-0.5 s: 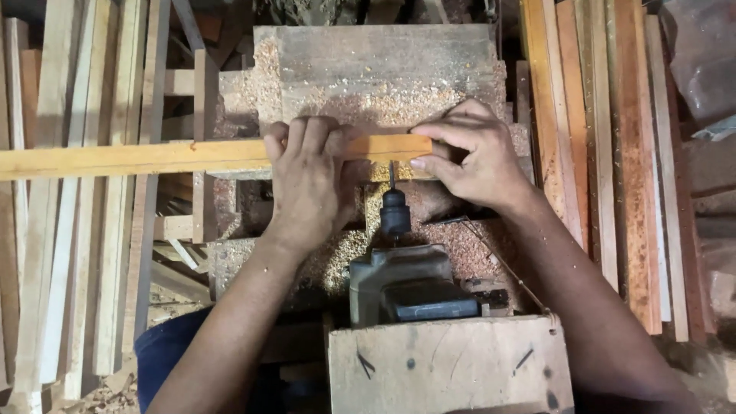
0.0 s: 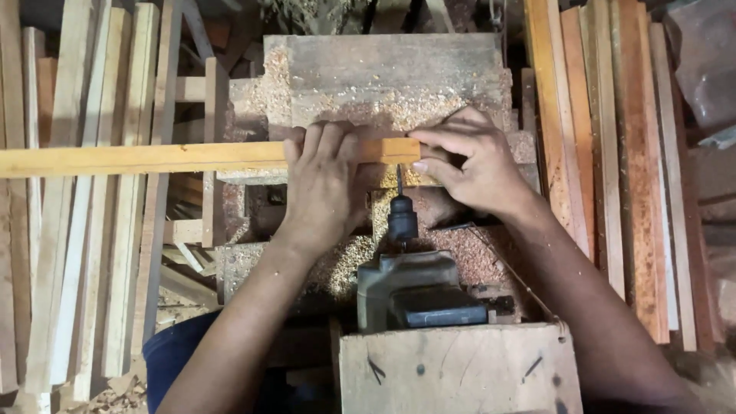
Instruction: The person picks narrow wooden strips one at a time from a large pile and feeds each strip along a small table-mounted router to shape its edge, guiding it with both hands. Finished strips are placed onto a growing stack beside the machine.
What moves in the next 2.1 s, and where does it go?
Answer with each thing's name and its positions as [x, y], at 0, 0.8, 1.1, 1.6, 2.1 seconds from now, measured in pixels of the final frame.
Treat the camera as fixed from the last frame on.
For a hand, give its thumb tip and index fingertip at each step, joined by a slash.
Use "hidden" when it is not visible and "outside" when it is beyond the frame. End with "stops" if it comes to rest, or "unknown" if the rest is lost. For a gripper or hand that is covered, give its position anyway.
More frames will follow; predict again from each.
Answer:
long yellow-orange wooden strip: [190, 158] [196, 165] [191, 165] [253, 130] [670, 141]
left hand: [365, 178]/[358, 151] [369, 174]/[366, 154] [373, 167]/[368, 151] [354, 164]/[363, 132] [639, 238]/[657, 197]
right hand: [420, 163]/[417, 137] [419, 171]/[417, 146] [417, 165]/[413, 141] [450, 181]/[445, 143] [660, 280]/[676, 270]

